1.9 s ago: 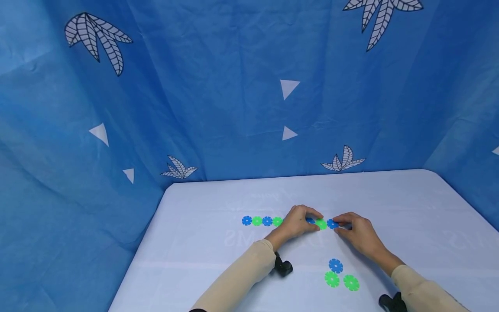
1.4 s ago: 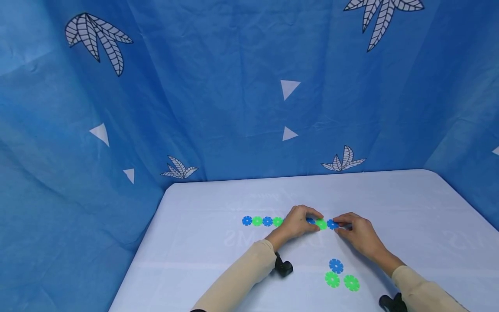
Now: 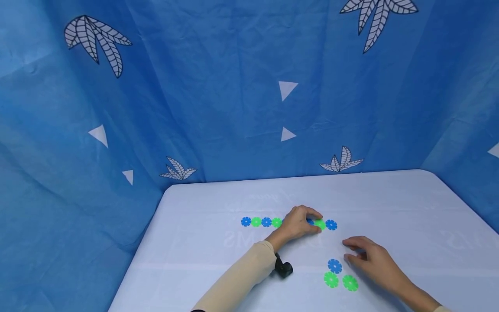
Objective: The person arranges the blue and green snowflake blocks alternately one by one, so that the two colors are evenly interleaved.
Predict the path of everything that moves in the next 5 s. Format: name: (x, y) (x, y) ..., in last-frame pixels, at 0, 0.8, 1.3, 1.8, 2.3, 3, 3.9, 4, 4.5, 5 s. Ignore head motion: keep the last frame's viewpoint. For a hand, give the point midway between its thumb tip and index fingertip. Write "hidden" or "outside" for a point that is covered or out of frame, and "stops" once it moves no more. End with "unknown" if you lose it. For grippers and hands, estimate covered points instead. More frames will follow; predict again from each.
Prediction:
green snowflake block: (350, 283) (350, 283) (351, 285) (352, 286) (353, 275) (349, 246) (346, 227) (346, 226) (345, 224) (342, 224)
left hand: (324, 226) (336, 226) stops
right hand: (344, 253) (348, 290) (349, 294) (350, 296) (352, 283) (349, 250) (348, 232) stops

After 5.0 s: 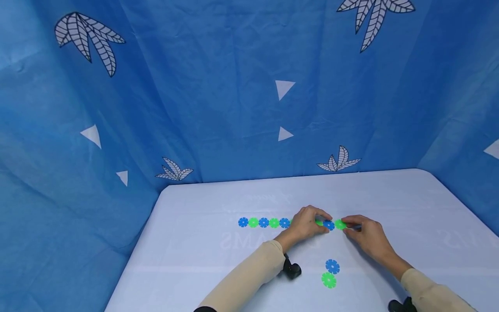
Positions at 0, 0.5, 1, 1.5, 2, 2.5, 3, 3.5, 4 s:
blue snowflake block: (333, 266) (333, 266) (333, 266) (333, 266) (333, 266) (334, 267) (336, 268) (340, 265) (353, 240)
left hand: (333, 227) (333, 227) (333, 227) (333, 228) (339, 228) (343, 228) stops
right hand: (345, 229) (346, 229) (347, 230) (343, 244) (330, 269) (332, 272) (332, 273) (338, 268) (353, 244)

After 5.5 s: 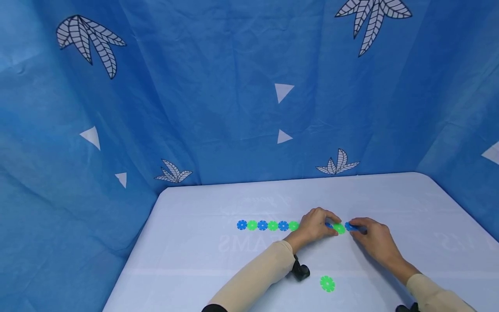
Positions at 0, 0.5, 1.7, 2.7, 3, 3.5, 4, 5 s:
green snowflake block: (327, 283) (327, 283) (327, 283) (326, 293) (327, 297) (329, 299) (330, 300) (356, 252)
left hand: (341, 230) (342, 231) (343, 230) (354, 228) stops
right hand: (353, 230) (355, 231) (329, 283) (326, 297) (327, 300) (327, 301) (328, 303) (354, 255)

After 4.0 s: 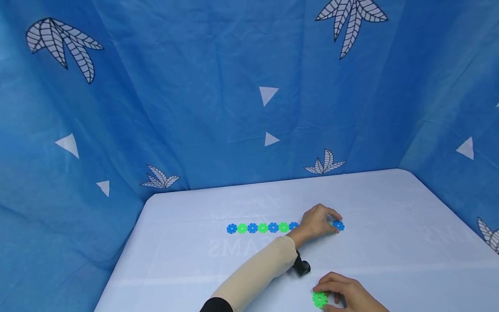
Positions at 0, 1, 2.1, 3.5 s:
green snowflake block: (320, 299) (344, 250) (352, 226) (351, 225)
right hand: (319, 302) (343, 253) (355, 229) (354, 228)

